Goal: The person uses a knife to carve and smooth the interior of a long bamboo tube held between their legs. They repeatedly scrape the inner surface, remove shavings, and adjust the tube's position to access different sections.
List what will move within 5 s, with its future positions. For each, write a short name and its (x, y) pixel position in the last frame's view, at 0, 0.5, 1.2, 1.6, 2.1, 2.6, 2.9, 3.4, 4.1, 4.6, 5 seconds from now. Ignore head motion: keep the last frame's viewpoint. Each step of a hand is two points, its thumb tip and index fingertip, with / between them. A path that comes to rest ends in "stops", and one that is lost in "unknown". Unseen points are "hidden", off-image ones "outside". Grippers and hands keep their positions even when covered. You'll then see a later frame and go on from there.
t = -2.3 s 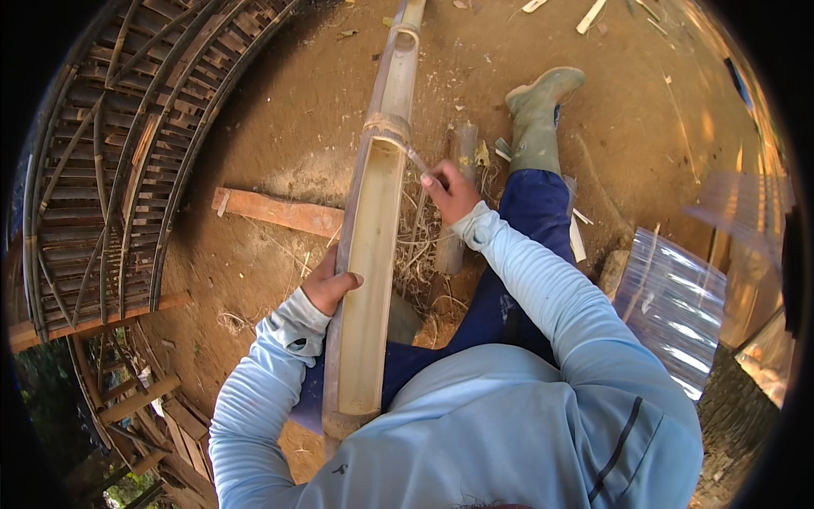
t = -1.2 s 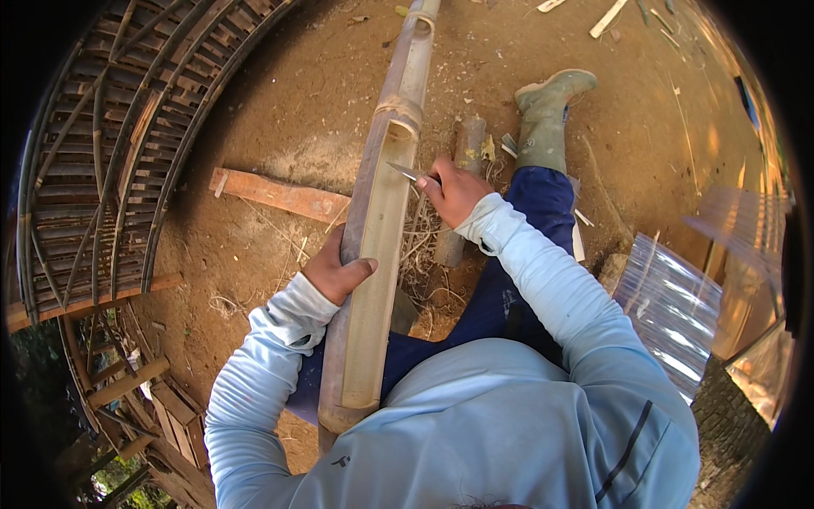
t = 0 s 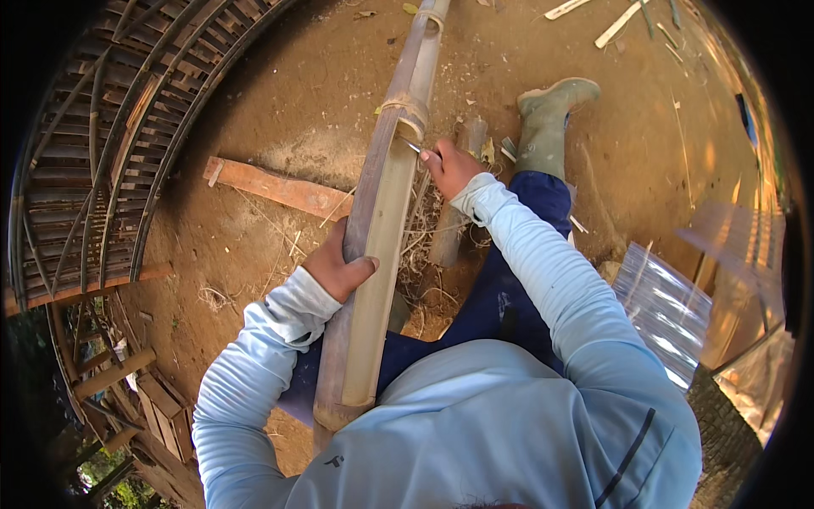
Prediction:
long bamboo tube with cut openings: (385, 197) (388, 190) (386, 187) (386, 173) (386, 169) (386, 171) (388, 169) (388, 171) (385, 177) stops
small carving knife: (421, 151) (421, 141) (449, 125) (418, 124) (414, 121) (423, 120) (425, 120) (431, 123) (453, 132) (439, 135) (432, 135)
right hand: (423, 154)/(441, 157) (423, 147)/(441, 148) (417, 142)/(434, 148) (413, 135)/(423, 141) (415, 136)/(423, 138) (416, 136)/(423, 138) (416, 135)/(422, 138) (415, 138)/(420, 140) (462, 146)/(468, 139) (453, 145)/(461, 140) (448, 144)/(452, 141)

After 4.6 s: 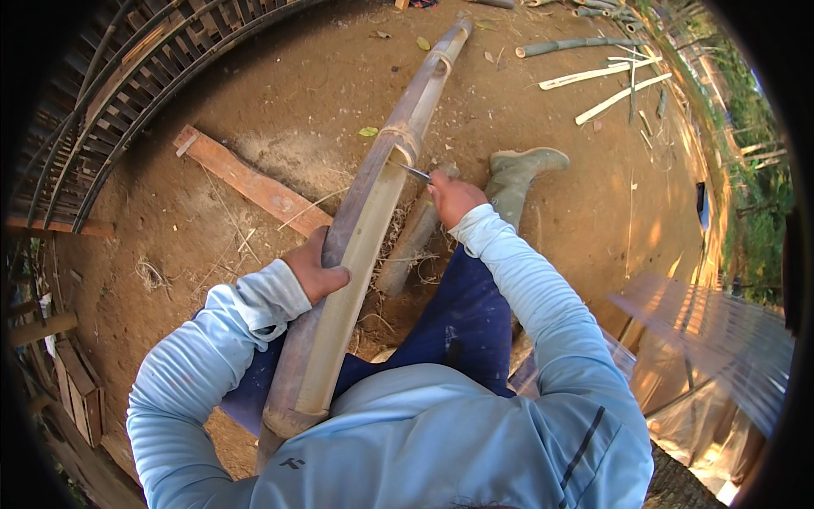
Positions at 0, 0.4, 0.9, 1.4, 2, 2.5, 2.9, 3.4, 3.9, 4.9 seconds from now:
long bamboo tube with cut openings: (368, 207) (369, 208) (373, 205) (363, 215) (346, 212) (341, 217) (352, 218) (361, 225) (366, 227) (369, 275)
small carving knife: (421, 176) (414, 173) (445, 174) (400, 212) (392, 273) (396, 277) (394, 276) (386, 292) (392, 291) (410, 278)
left hand: (348, 276)/(324, 230) (342, 275)/(324, 227) (350, 270)/(323, 225) (345, 270)/(330, 231) (311, 233)/(322, 241) (319, 227)/(319, 234) (329, 233)/(328, 240) (335, 267)/(320, 264) (347, 256)/(327, 255) (360, 304)/(346, 272)
right hand: (431, 188)/(439, 185) (427, 186)/(431, 184) (422, 184)/(427, 190) (373, 218)/(377, 225) (371, 286)/(378, 293) (378, 290)/(384, 298) (378, 288)/(378, 292) (366, 311)/(359, 305) (371, 313)/(362, 306) (380, 295)/(381, 289)

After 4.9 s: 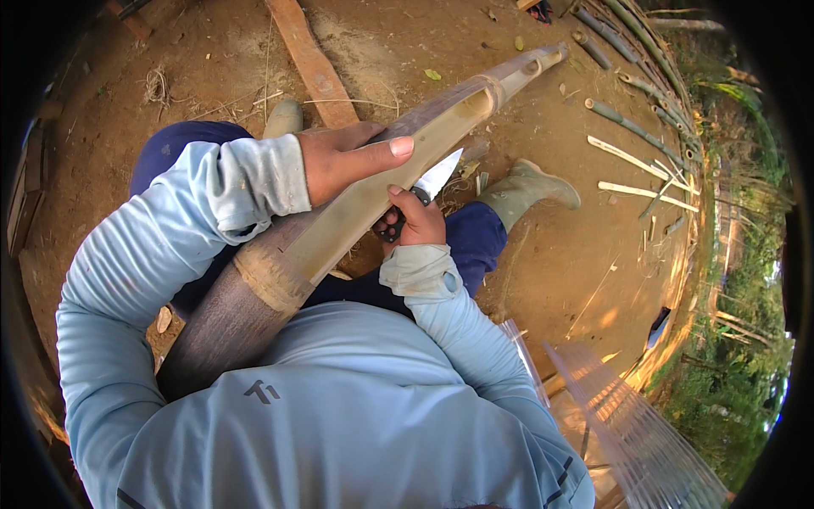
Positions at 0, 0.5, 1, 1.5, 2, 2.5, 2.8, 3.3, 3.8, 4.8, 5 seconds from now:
long bamboo tube with cut openings: (411, 146) (421, 136) (415, 127) (422, 118) (426, 115) (423, 114) (420, 116) stops
small carving knife: (427, 186) (428, 181) (479, 165) (480, 135) (481, 125) (470, 124) (461, 137) (471, 124) (447, 144) (459, 131) (441, 150)
left hand: (410, 147)/(374, 146) (388, 217)/(368, 133) (329, 259)/(359, 141) (315, 282)/(325, 144) (306, 286)/(332, 145) (306, 284)/(332, 144) (305, 288)/(329, 146) stops
right hand: (392, 186)/(393, 183) (405, 182)/(398, 185) (480, 169)/(468, 176) (482, 136)/(472, 148) (484, 124)/(481, 142) (469, 128)/(466, 151) (466, 138)/(460, 163) (467, 131)/(463, 153) (453, 146)/(452, 168) (455, 138)/(454, 161) (447, 150)/(447, 173)

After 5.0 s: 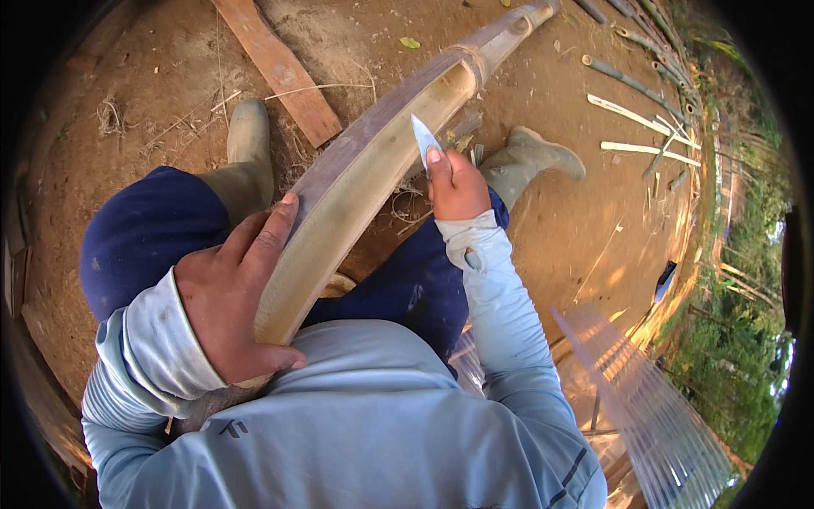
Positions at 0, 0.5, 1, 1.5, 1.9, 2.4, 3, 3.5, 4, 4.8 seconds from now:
long bamboo tube with cut openings: (390, 134) (391, 140) (388, 136) (389, 142) (391, 141) (394, 142) (388, 148) (397, 143) stops
small carving knife: (427, 145) (441, 126) (417, 156) (427, 142) (412, 166) (431, 141) (428, 144) (395, 171) (408, 155) (380, 195)
left hand: (285, 353)/(284, 196) (285, 354)/(288, 194) (283, 353)/(285, 198) (284, 351)/(286, 197) (284, 357)/(288, 200) (297, 369)/(285, 199) (304, 405)/(276, 205) (290, 398)/(270, 205) (283, 400)/(268, 209) (282, 397)/(266, 206)
right hand: (435, 147)/(436, 169) (436, 139)/(436, 161) (420, 162)/(426, 183) (425, 154)/(426, 180) (415, 169)/(417, 188) (425, 157)/(424, 183) (424, 160)/(421, 183) (403, 183)/(402, 201) (423, 162)/(420, 177) (388, 211)/(388, 230)

